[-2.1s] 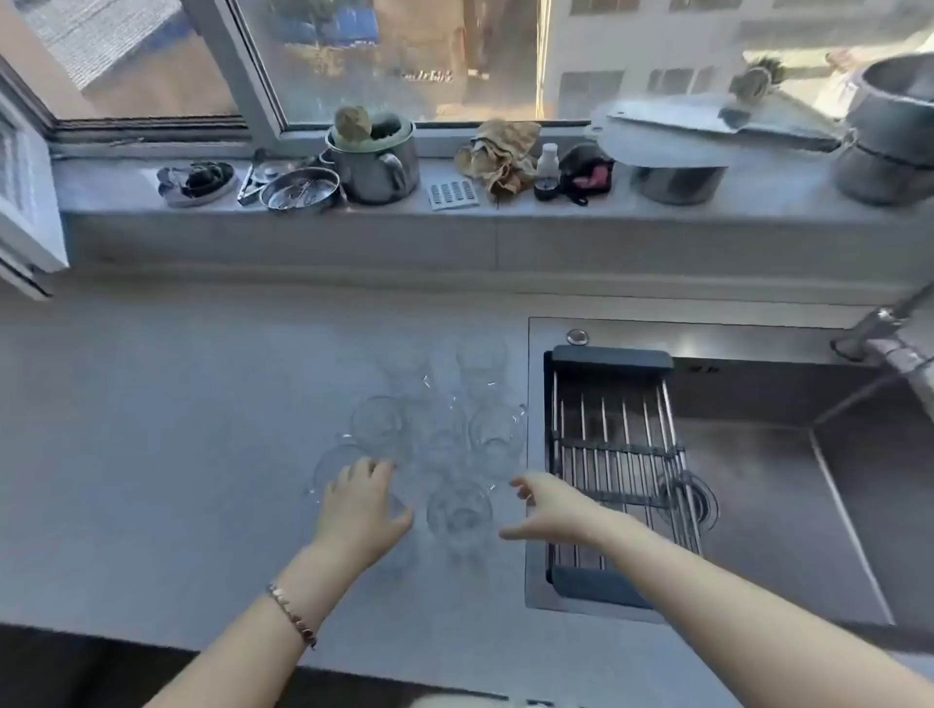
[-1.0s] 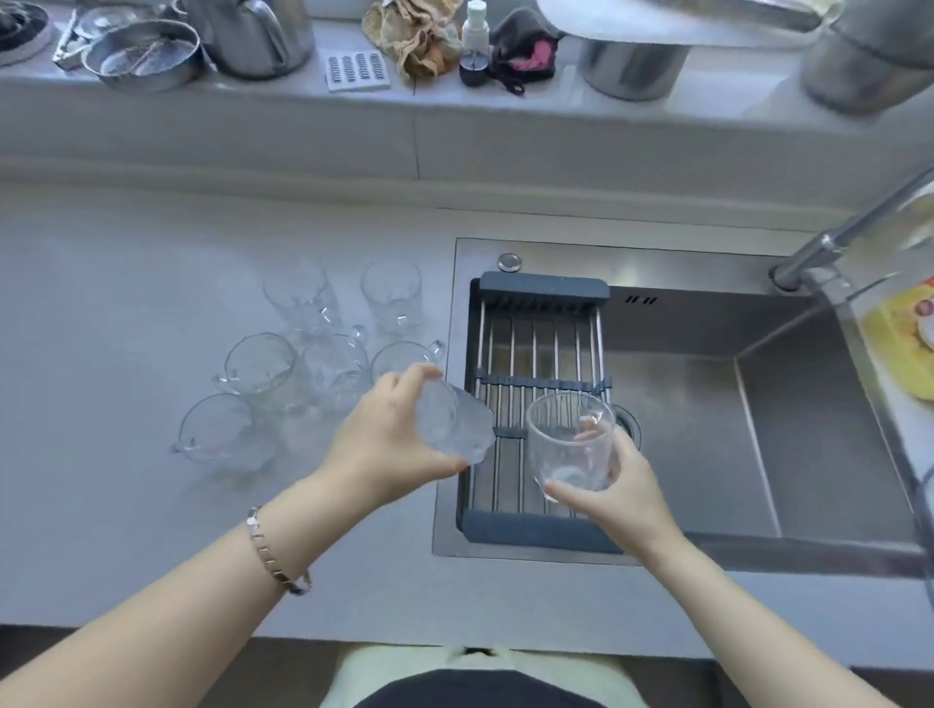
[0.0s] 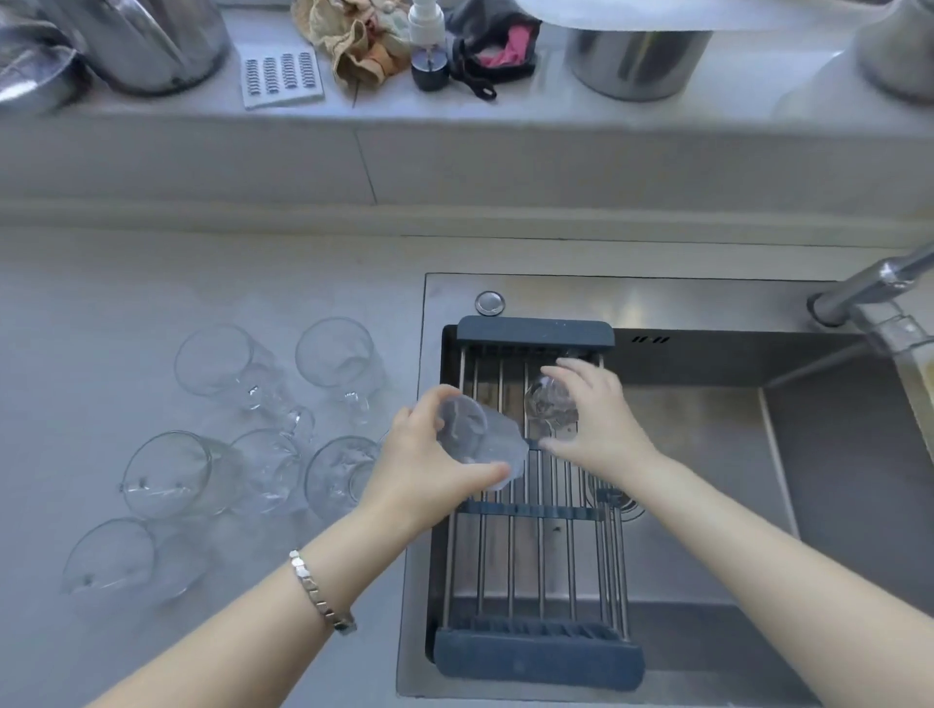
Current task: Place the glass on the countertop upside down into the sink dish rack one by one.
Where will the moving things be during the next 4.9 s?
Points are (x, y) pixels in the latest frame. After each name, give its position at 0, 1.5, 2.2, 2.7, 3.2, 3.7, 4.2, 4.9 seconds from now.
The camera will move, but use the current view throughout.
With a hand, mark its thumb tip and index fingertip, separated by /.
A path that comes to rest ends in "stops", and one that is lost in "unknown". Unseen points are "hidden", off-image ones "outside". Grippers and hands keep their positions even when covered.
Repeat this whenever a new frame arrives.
clear glass mug: (480, 441) (482, 375) stops
clear glass mug: (347, 477) (347, 477) (370, 495) (572, 497) (537, 460) (548, 450) (567, 476) (567, 476)
clear glass mug: (266, 469) (266, 469) (271, 469) (394, 508) (417, 518) (425, 513) (511, 515) (474, 435)
left hand: (504, 460)/(476, 394) (439, 431)/(434, 427) (308, 493)/(281, 409) (411, 547)/(386, 448) (433, 555)/(412, 456) (438, 548)/(421, 452) (502, 510)/(476, 453) (454, 511)/(461, 485)
right hand: (539, 437)/(538, 366) (485, 364)/(499, 345) (354, 543)/(375, 448) (556, 514)/(589, 471) (517, 433)/(562, 422) (537, 465)/(568, 418) (490, 578)/(511, 478) (497, 460)/(484, 404)

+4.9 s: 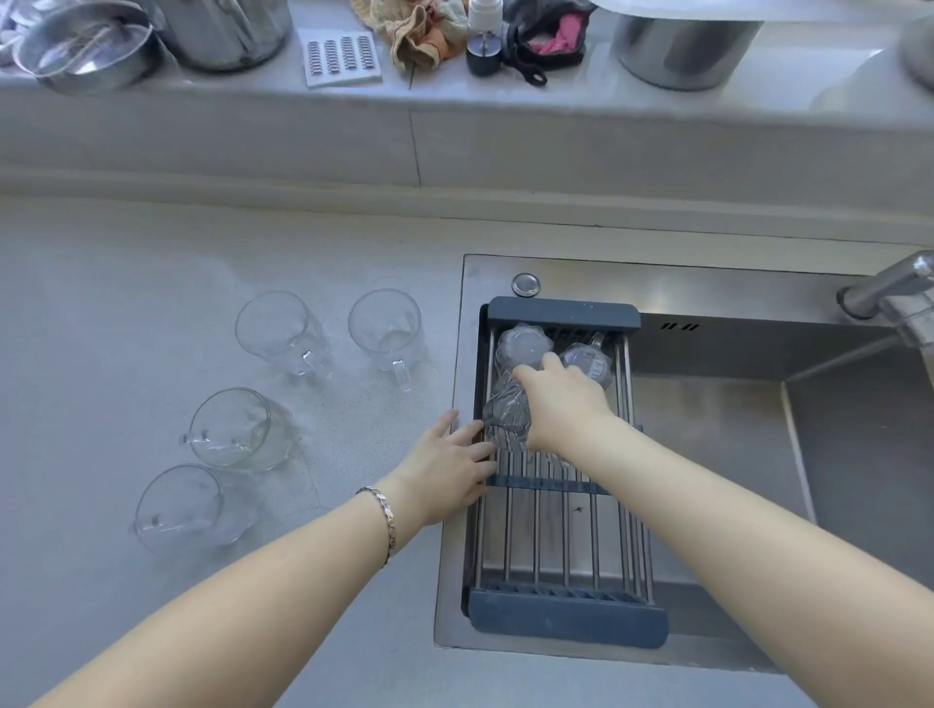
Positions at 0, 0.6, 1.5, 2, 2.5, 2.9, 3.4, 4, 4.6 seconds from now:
clear glass mug: (511, 407) (513, 421) (537, 408) stops
clear glass mug: (387, 328) (387, 328) (387, 328) (386, 324) (508, 462) (623, 556) (661, 544) (540, 471) (543, 480)
clear glass mug: (280, 331) (280, 331) (280, 331) (287, 328) (335, 344) (477, 486) (476, 511) (422, 519) (619, 545)
left hand: (489, 478)/(495, 456) (482, 483)/(501, 456) (478, 472)/(489, 442) (315, 360)/(270, 280) (350, 380)/(344, 309) (480, 518)/(482, 430) (480, 546)/(480, 451) (433, 546)/(423, 452) (583, 519)/(571, 488)
right hand: (534, 430)/(521, 378) (533, 444)/(531, 388) (534, 423)/(557, 375) (353, 357)/(411, 288) (510, 442)/(487, 440) (669, 593)/(607, 506) (654, 593)/(669, 510) (518, 482)/(550, 437) (602, 607)/(638, 510)

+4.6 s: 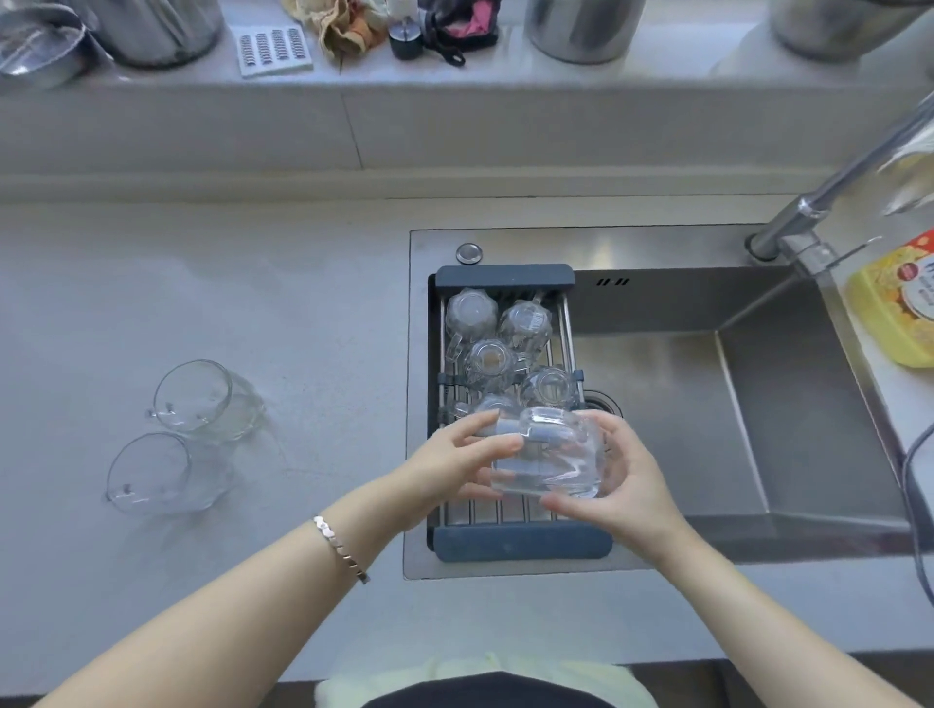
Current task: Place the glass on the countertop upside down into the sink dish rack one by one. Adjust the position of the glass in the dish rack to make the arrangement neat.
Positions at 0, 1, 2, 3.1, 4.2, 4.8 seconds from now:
clear glass mug: (547, 453) (588, 446) (548, 440) (555, 436) stops
greenish clear glass mug: (206, 401) (206, 401) (206, 401) (222, 393) (530, 493) (494, 492)
large clear glass mug: (165, 474) (165, 474) (165, 474) (168, 470) (402, 507) (398, 488)
left hand: (519, 438)/(513, 421) (541, 407)/(538, 358) (430, 454)/(442, 415) (196, 491)/(157, 422) (425, 536)/(392, 441) (419, 516)/(385, 427)
right hand: (538, 508)/(563, 423) (606, 477)/(570, 424) (567, 466)/(539, 419) (201, 439)/(218, 366) (520, 511)/(514, 451) (492, 523)/(481, 459)

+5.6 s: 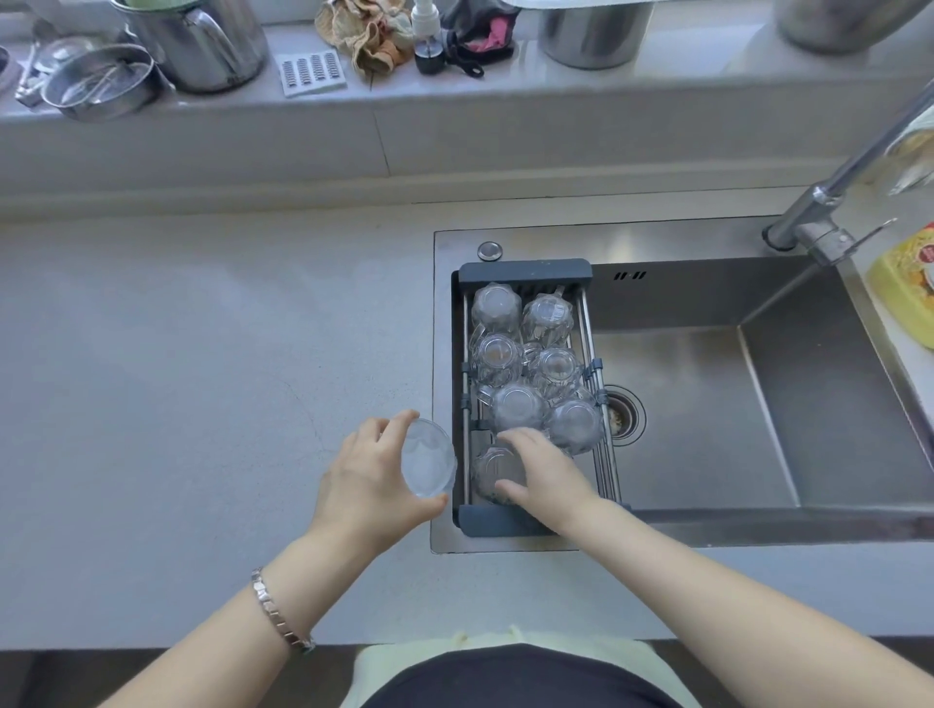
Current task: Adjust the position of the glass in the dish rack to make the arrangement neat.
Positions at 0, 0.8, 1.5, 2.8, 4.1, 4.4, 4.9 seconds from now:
greenish clear glass mug: (499, 473) (502, 474) (502, 474) (518, 468) (512, 472) stops
large clear glass mug: (426, 458) (650, 430) (636, 438) (585, 462) (565, 464) (564, 465) (598, 479)
left hand: (447, 486)/(416, 405) (555, 382)/(555, 346) (546, 388)/(551, 342) (548, 476)/(538, 472) (506, 522)/(525, 507) (525, 486)/(529, 455) (515, 482)/(530, 452)
right hand: (493, 477)/(495, 427) (630, 460)/(630, 396) (630, 470)/(614, 405) (606, 510)/(572, 439) (578, 510)/(552, 441) (551, 485)/(554, 410) (588, 500)/(584, 460)

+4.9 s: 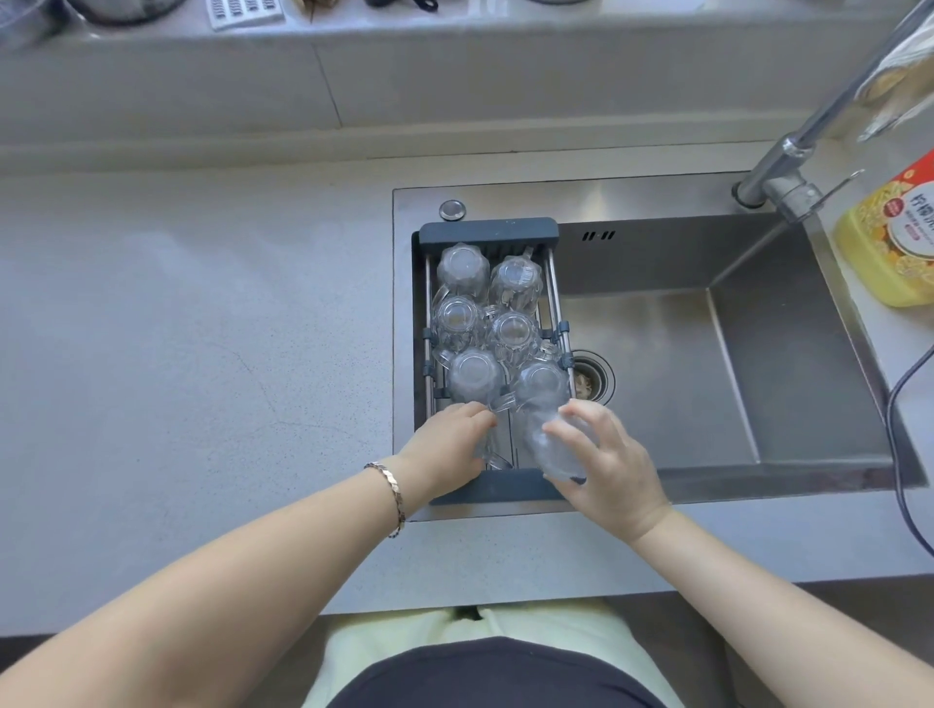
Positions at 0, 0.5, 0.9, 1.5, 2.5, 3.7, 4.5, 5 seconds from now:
clear glass mug: (517, 282) (517, 282) (517, 282) (517, 282) (534, 280) (524, 271) (516, 261) (518, 265)
large clear glass mug: (559, 442) (524, 442) (541, 441) (576, 440) (575, 441) (533, 434) stops
left hand: (479, 448)/(494, 418) (479, 460)/(487, 418) (488, 420)/(500, 394) (513, 351)/(534, 309) (519, 294)/(536, 255) (527, 377)/(561, 352) (438, 283)/(447, 251) (465, 270)/(489, 254)
right hand: (551, 463)/(545, 423) (530, 483)/(501, 434) (544, 473)/(528, 428) (585, 464)/(565, 419) (591, 467)/(561, 411) (544, 462)/(521, 407) (520, 260)/(520, 243) (503, 278)/(524, 242)

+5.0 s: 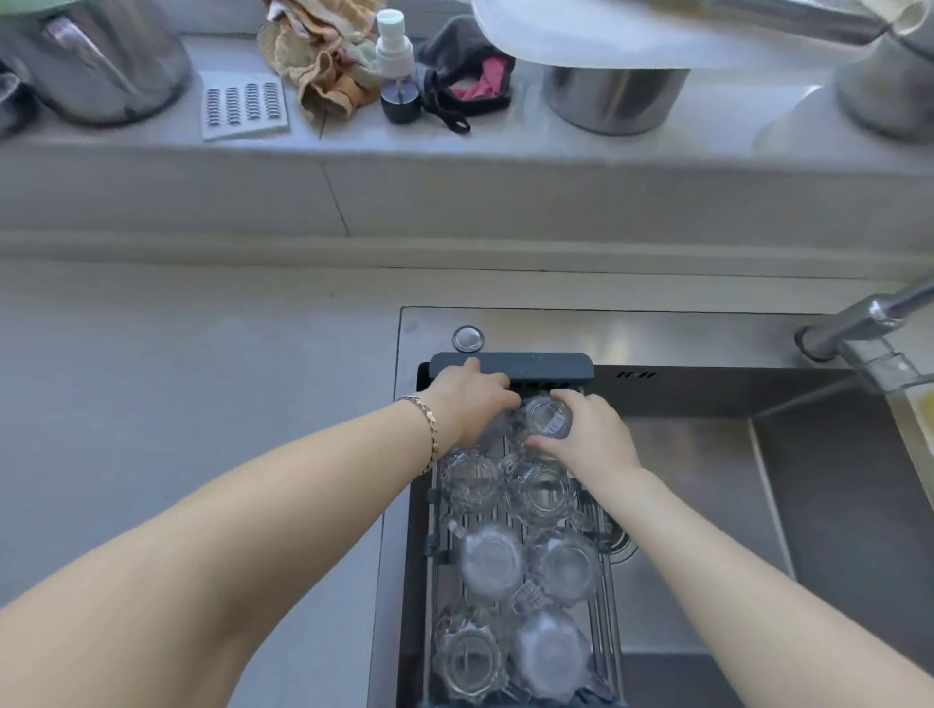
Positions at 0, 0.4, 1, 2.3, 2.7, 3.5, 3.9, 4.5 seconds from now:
clear glass mug: (492, 423) (463, 389) (479, 416) (478, 413) (470, 414) stops
left hand: (478, 421)/(508, 399) (473, 396)/(458, 343) (474, 448)/(473, 369) (474, 430)/(481, 385) (503, 507)/(494, 444) (479, 506)/(475, 431) (477, 508)/(479, 436) (470, 506)/(473, 444)
right hand: (524, 436)/(550, 387) (478, 461)/(504, 370) (487, 447)/(509, 407) (529, 441)/(550, 393) (529, 501)/(562, 443) (536, 516)/(530, 442) (574, 499)/(508, 474) (533, 514)/(560, 448)

